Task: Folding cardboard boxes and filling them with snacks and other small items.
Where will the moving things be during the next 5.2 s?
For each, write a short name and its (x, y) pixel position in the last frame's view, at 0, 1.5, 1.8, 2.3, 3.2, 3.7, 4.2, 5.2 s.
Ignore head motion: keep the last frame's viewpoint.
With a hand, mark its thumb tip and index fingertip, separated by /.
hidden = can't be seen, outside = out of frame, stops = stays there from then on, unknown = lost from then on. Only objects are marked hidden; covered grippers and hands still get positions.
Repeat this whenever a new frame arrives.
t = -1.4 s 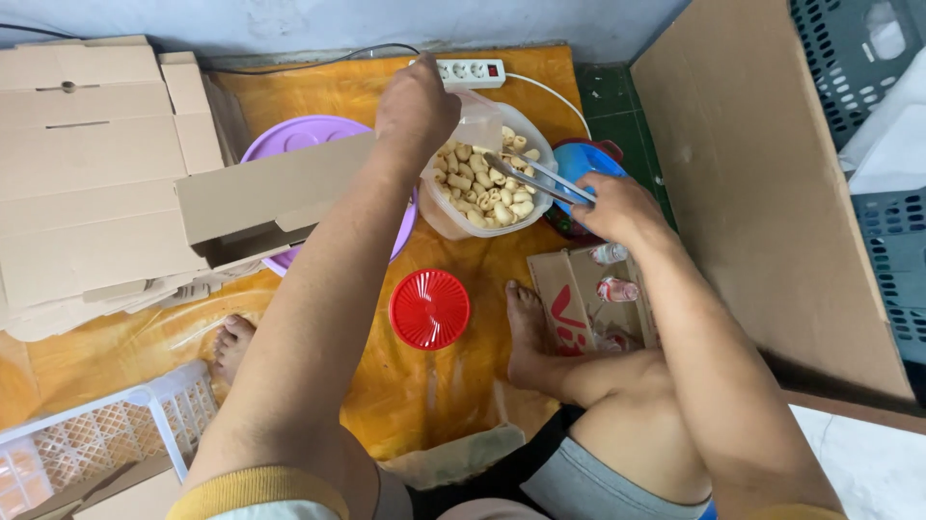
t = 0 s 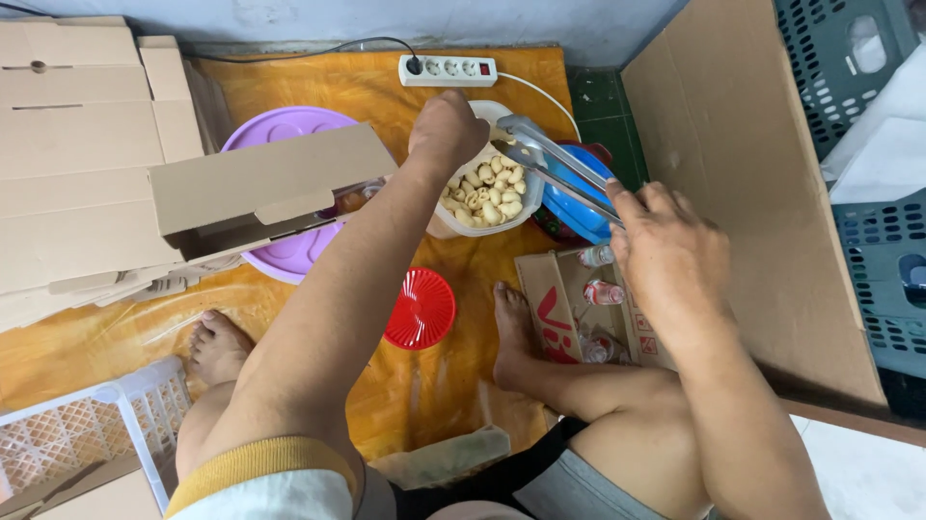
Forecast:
metal tongs: (561, 169) (506, 199) (507, 198) (585, 215) (563, 190) (568, 184) (556, 212) (543, 218)
small clear plastic bag: (488, 147) (483, 116) (478, 118) (480, 135) (491, 148) (486, 153) (481, 126) (486, 128)
left hand: (467, 128)/(464, 123) (446, 99)/(451, 88) (439, 104)/(443, 89) (441, 119)/(454, 108) (470, 143)/(478, 136) (454, 139)/(464, 128) (444, 110)/(448, 96) (447, 113)/(452, 96)
right hand: (621, 234)/(614, 186) (533, 221)/(534, 199) (540, 222)/(541, 204) (651, 257)/(636, 234) (628, 229)/(612, 229) (635, 229)/(620, 220) (599, 239)/(597, 213) (581, 242)/(583, 214)

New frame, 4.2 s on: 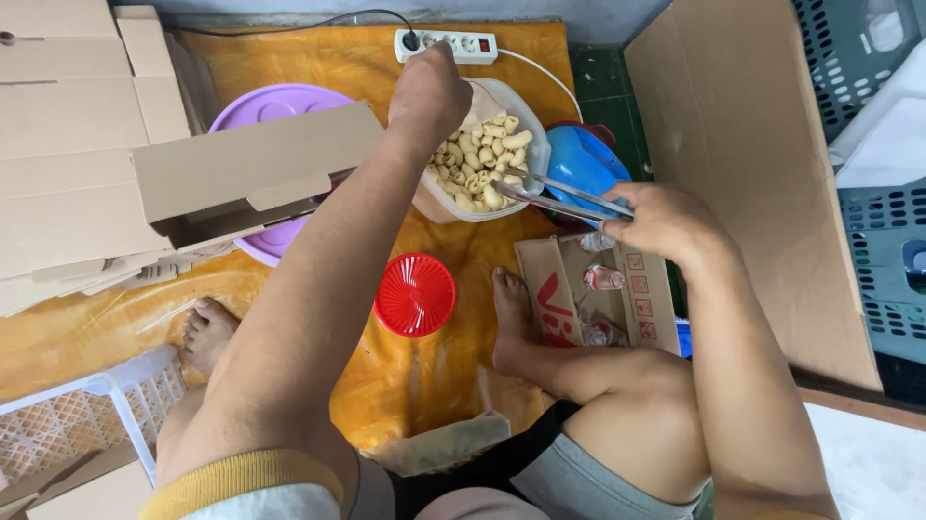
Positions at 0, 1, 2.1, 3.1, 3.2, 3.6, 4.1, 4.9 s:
metal tongs: (560, 196) (546, 203) (597, 154) (586, 154) (584, 155) (605, 150) (547, 197) (552, 198)
small clear plastic bag: (482, 105) (487, 108) (485, 117) (486, 131) (485, 131) (488, 91) (490, 100) (489, 101)
left hand: (442, 88)/(446, 73) (446, 91)/(451, 74) (447, 104)/(454, 91) (461, 107)/(468, 102) (457, 108)/(465, 102) (447, 82)/(456, 74) stops
right hand: (604, 225)/(602, 198) (586, 228)/(588, 199) (651, 209)/(645, 179) (638, 209)/(635, 168) (638, 209)/(633, 170) (649, 202)/(652, 173) (585, 223)/(591, 194) (590, 221)/(592, 194)

